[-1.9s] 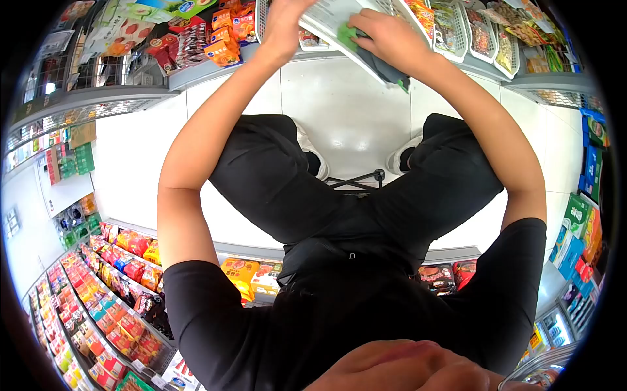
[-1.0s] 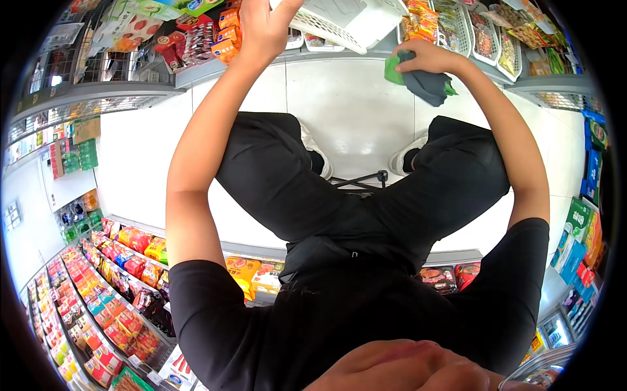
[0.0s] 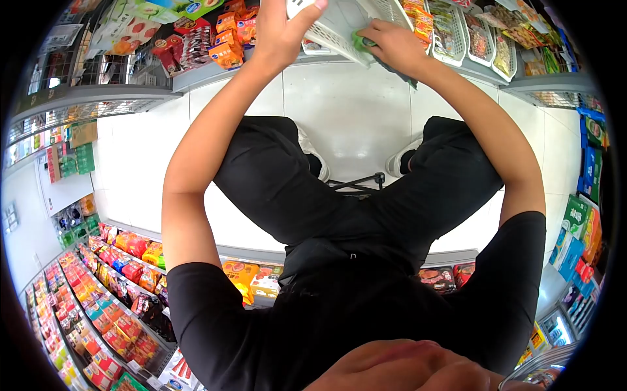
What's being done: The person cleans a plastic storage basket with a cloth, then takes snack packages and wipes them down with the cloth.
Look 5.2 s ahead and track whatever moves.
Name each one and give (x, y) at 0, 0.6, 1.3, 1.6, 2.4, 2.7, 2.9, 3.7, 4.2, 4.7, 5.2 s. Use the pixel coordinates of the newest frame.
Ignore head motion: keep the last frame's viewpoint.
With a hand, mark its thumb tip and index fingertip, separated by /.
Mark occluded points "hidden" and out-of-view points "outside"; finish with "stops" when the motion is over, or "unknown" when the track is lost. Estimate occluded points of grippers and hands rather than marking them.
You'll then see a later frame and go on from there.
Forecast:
white plastic basket: (351, 23) (364, 24) (386, 48) (385, 54) (390, 58) (385, 59) (383, 53) (364, 21) (372, 47) (372, 53) (351, 25)
green and gray cloth: (384, 59) (421, 79) (379, 39) (378, 44) (383, 52) (377, 71) (368, 57) (422, 79) (391, 11) (392, 25) (408, 33)
left hand: (323, 6)/outside outside (343, 15)/(342, 9) (337, 12)/(345, 18) (348, 17)/(352, 21) (343, 18)/(346, 18) (338, 9)/(348, 16) outside (344, 15)/(334, 5) (342, 18)/(337, 13) outside
right hand: (368, 45)/(361, 34) (400, 50)/(394, 44) (373, 24)/(368, 14) (371, 28)/(367, 21) (362, 27)/(358, 12) (353, 49)/(340, 34) (358, 41)/(337, 31) (402, 61)/(399, 57) outside (385, 3)/outside (401, 10)/outside

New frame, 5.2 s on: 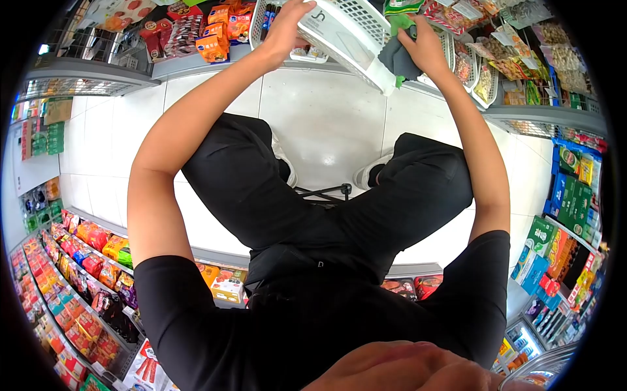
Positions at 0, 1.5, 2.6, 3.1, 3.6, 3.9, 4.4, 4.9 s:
white plastic basket: (348, 37) (338, 35) (335, 29) (336, 24) (359, 63) (354, 61) (351, 60) (350, 58)
green and gray cloth: (400, 53) (409, 78) (374, 79) (340, 73) (333, 72) (333, 71) (346, 64) (354, 67)
left hand: (305, 4)/(308, 2) (279, 5)/(290, 9) (299, 4)/(300, 6) (325, 15)/(296, 13) (321, 16)/(329, 27) (324, 18)/(324, 24) (327, 28)/(334, 32) (336, 33)/(335, 24)
right hand: (399, 30)/(410, 18) (402, 60)/(405, 46) (369, 57)/(374, 49) (337, 46)/(349, 39) (333, 42)/(342, 37) (332, 44)/(346, 33) (343, 36)/(353, 24) (349, 40)/(355, 26)

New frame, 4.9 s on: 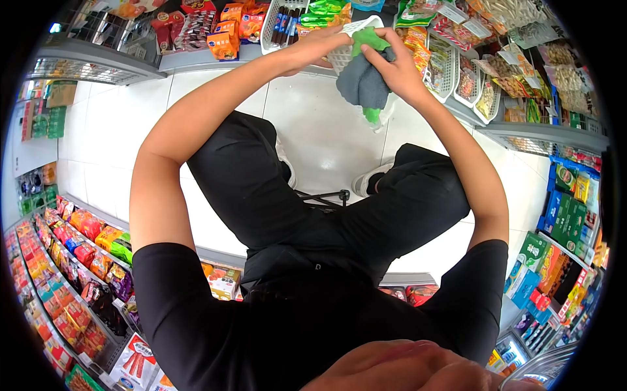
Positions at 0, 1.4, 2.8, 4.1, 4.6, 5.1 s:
white plastic basket: (362, 66) (352, 90) (367, 43) (370, 33) stops
green and gray cloth: (365, 76) (430, 105) (396, 81) (398, 87) (391, 42) (361, 46)
left hand: (352, 42)/(350, 33) (322, 30)/(328, 40) (352, 79)/(343, 71) (313, 26)/(288, 27) (321, 47)/(312, 50) (354, 39)/(350, 48)
right hand: (363, 49)/(370, 36) (400, 85)/(415, 80) (378, 60)/(389, 64) (381, 76)/(384, 71) (405, 19)/(392, 16) (375, 25)/(366, 29)

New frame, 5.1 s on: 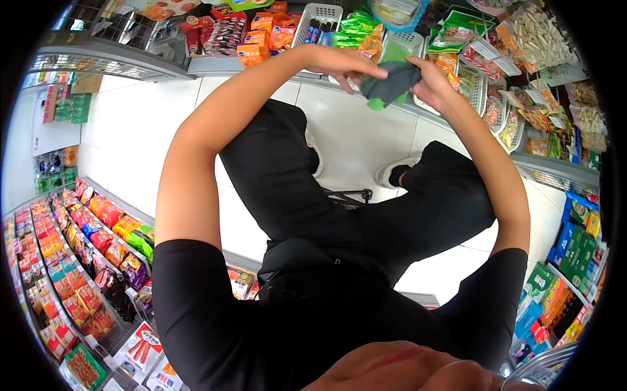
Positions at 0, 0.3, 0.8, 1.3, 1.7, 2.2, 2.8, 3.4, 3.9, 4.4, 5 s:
green and gray cloth: (390, 80) (372, 86) (297, 59) (311, 62) (312, 55) stops
orange and clear snack packet: (339, 62) (339, 62) (339, 62) (339, 62) (340, 63) (332, 55) (405, 77) (408, 67) (400, 39) (399, 40) (412, 46)
left hand: (384, 75)/(379, 78) (371, 81)/(368, 84) (297, 54)/(294, 54) (329, 58)/(341, 32) (338, 65)/(344, 47) (326, 51)/(334, 42) (401, 76)/(403, 61) (383, 89)/(388, 62) (361, 84)/(360, 70) (356, 83)/(354, 70) (356, 80)/(352, 70)
right hand: (406, 55)/(397, 58) (400, 65)/(392, 71) (413, 108)/(413, 101) unknown

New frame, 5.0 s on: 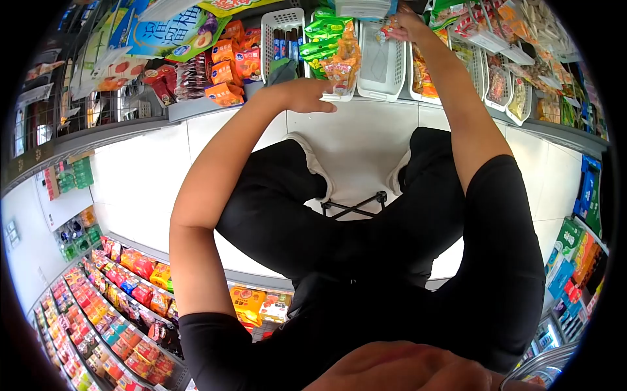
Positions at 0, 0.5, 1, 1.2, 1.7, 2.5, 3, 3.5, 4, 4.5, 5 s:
orange and clear snack packet: (393, 31) (391, 26) (384, 28) (384, 27) (381, 29) hidden hidden hidden hidden (375, 30) (375, 30)
orange and clear snack packet: (341, 72) (341, 72) (341, 72) (341, 72) (341, 72) (341, 72) (351, 75) (365, 84) (349, 89) (377, 80) (385, 45)
left hand: (338, 110)/(331, 92) (335, 109)/(329, 92) (336, 109)/(330, 92) (337, 108)/(328, 92) (335, 108)/(328, 92) (336, 70)/(342, 46) (331, 75)/(334, 68) (329, 68)/(328, 63) (338, 65)/(342, 63) (340, 80)/(335, 77) (310, 85)/(309, 82)
right hand: (391, 13)/(393, 14) (390, 16)/(389, 20) (394, 9)/(391, 13) (397, 7)/(392, 11) (400, 1)/(392, 6) (376, 58)/(361, 38) (370, 67)/(355, 60) (366, 79)/(357, 61) (349, 85)/(354, 70) (374, 73)/(373, 58) (390, 38)/(387, 26)

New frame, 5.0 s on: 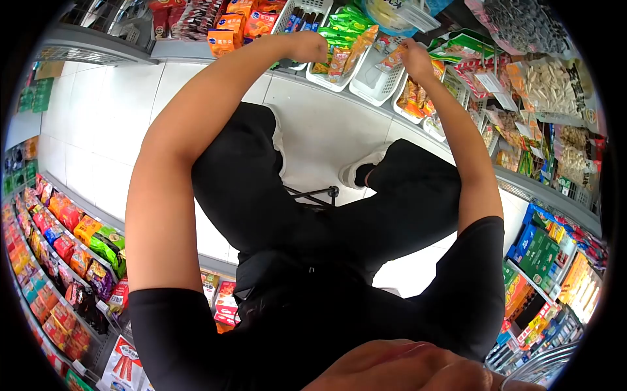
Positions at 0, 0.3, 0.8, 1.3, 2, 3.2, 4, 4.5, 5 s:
orange and clear snack packet: (394, 57) (399, 50) (402, 47) (397, 51) (405, 47) (405, 47) hidden hidden hidden
orange and clear snack packet: (338, 62) (338, 62) (338, 62) (338, 62) (338, 65) (341, 65) (375, 66) (382, 58) (382, 49)
left hand: (323, 60)/(321, 58) (319, 56)/(316, 53) (327, 61)/(324, 58) (319, 57)/(314, 55) (328, 62)/(340, 52) (333, 70)/(335, 58) (344, 68)/(343, 62) (331, 66)/(328, 65) (324, 65)/(320, 61)
right hand: (401, 53)/(403, 43) (410, 43)/(412, 33) (419, 43)/(427, 33) (410, 50)/(412, 49) (364, 52)/(355, 44) (347, 63)/(350, 56) (396, 59)/(400, 54) (394, 51)/(397, 44) (391, 42)/(393, 31)

